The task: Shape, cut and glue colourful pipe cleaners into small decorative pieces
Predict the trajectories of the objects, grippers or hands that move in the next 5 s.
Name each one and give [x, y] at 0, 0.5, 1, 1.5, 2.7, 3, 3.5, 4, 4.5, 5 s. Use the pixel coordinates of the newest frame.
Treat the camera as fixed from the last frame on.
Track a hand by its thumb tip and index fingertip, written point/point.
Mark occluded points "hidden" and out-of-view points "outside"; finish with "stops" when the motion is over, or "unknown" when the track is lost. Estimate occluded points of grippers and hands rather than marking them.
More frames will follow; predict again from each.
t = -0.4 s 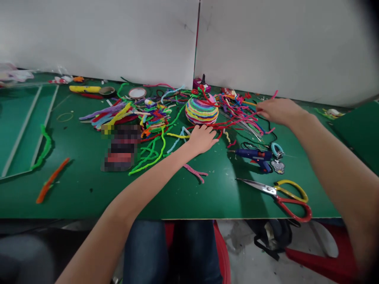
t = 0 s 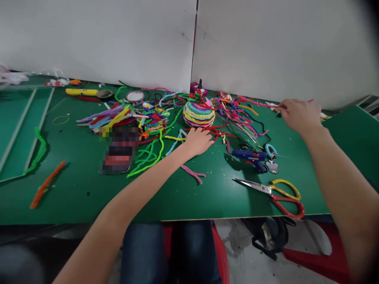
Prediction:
hot pink pipe cleaner: [274, 106] [213, 120] [173, 150] [166, 175] [185, 212] [188, 215] [203, 186] [201, 190] [204, 193] [195, 196]
left hand: [213, 141]/[211, 138] [203, 118]/[212, 116] [175, 142]/[179, 141] [164, 170]/[168, 176] [181, 189]/[185, 189] [187, 192]/[192, 192] [197, 198]/[202, 197] [197, 199]/[200, 205] [196, 200]/[198, 208] [196, 199]/[196, 194]
right hand: [278, 109]/[281, 107] [226, 132]/[226, 133] [197, 180]/[195, 174] [194, 194]/[187, 196] [211, 209]/[208, 209] [201, 202]/[199, 203] [212, 178]/[211, 179] [209, 183]/[215, 180] [216, 182]/[226, 182] [202, 190]/[208, 186]

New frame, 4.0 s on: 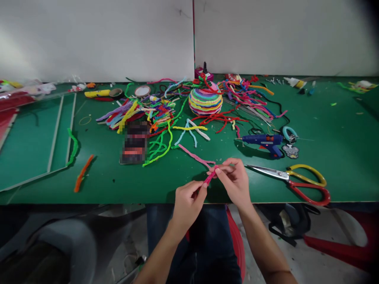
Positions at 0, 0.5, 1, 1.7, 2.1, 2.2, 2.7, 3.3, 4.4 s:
hot pink pipe cleaner: [210, 177] [213, 179] [205, 182] [205, 179] [208, 187] [209, 191] [212, 170] [236, 170] [212, 130]
left hand: [206, 185]/[210, 190] [206, 186]/[209, 194] [205, 185]/[206, 180] [205, 182]/[205, 182] [208, 189]/[210, 204] [209, 193]/[210, 211] [207, 176]/[211, 170] [235, 170]/[235, 173] [211, 131]/[210, 135]
right hand: [217, 169]/[224, 166] [224, 168]/[236, 168] [211, 177]/[217, 172] [211, 175]/[224, 168] [209, 184]/[211, 172] [209, 189]/[209, 176] [214, 169]/[228, 171] [242, 173]/[257, 183] [313, 191]/[300, 183]

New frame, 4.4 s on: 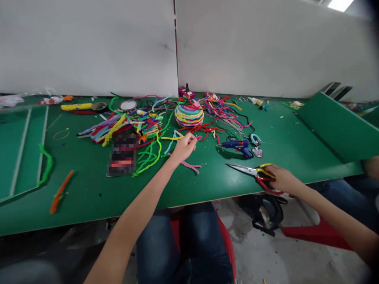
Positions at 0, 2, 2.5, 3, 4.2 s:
hot pink pipe cleaner: [197, 139] [200, 142] [202, 143] [201, 154] [202, 149]
red and yellow handled scissors: [256, 173] [218, 162] [219, 162] [215, 164] [220, 165]
left hand: [196, 140]/[195, 143] [196, 139]/[195, 146] [198, 142]/[196, 148] [200, 152]/[198, 157] [199, 146]/[199, 151]
right hand: [274, 181]/[266, 176] [217, 169]/[223, 174] [217, 169]/[220, 172] [213, 161]/[222, 178] [220, 173]/[229, 180]

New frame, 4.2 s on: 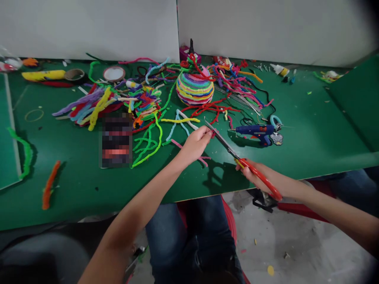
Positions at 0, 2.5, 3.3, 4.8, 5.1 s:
light pink forked pipe cleaner: [201, 160] [201, 160] [207, 160] [188, 120] [190, 121]
hot pink pipe cleaner: [212, 135] hidden [242, 153] stops
red and yellow handled scissors: [237, 159] [280, 165] [284, 160] stops
blue hot glue gun: [257, 132] [257, 132] [257, 133] [237, 123] [237, 123]
left hand: [210, 132]/[209, 139] [215, 140]/[217, 141] [199, 158]/[202, 157] [192, 122]/[190, 131] [195, 124]/[194, 134]
right hand: [240, 170]/[248, 177] [282, 175]/[287, 170] [250, 141]/[254, 129] [224, 132]/[227, 131] [223, 132]/[227, 131]

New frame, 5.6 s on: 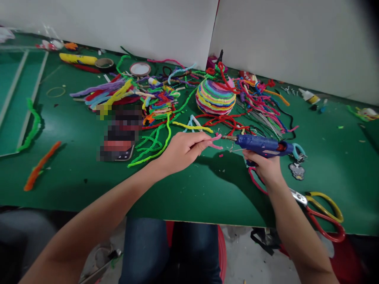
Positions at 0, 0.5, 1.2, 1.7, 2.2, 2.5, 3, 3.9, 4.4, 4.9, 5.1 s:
blue hot glue gun: [262, 146] [260, 146] [259, 146] [258, 147] [294, 149] [290, 155] stops
left hand: [211, 141]/[213, 148] [205, 141]/[212, 141] [206, 141]/[211, 140] [206, 140]/[210, 140] [205, 146]/[204, 147] [207, 142]/[208, 141] [217, 152]/[214, 155] [215, 143]/[214, 143] [214, 145]/[212, 148] stops
right hand: [241, 151]/[245, 152] [241, 151]/[246, 152] [241, 152]/[245, 153] [239, 153]/[242, 153] [276, 152]/[283, 150] [290, 160]/[306, 152] [258, 162]/[255, 163] [229, 147]/[233, 143] [227, 149]/[228, 152] [224, 151]/[226, 157] [223, 152]/[226, 157]

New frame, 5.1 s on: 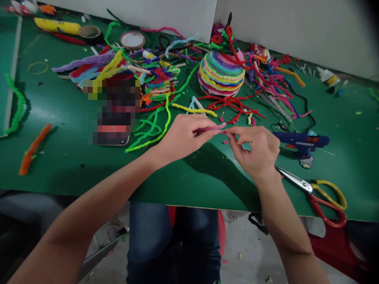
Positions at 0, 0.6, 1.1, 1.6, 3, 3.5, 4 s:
light pink forked pipe cleaner: [213, 128] [217, 130] [218, 132] [219, 136] [209, 128] [215, 129] [220, 136]
left hand: [219, 131]/[219, 133] [220, 130]/[222, 134] [221, 131]/[220, 134] [222, 135]/[220, 137] [219, 135]/[216, 144] [221, 131]/[215, 143] [221, 135]/[220, 136]
right hand: [230, 136]/[232, 142] [228, 137]/[225, 129] [227, 137]/[224, 134] [226, 138]/[224, 139] [232, 134]/[230, 123] [231, 134]/[225, 135] [237, 128]/[240, 116]

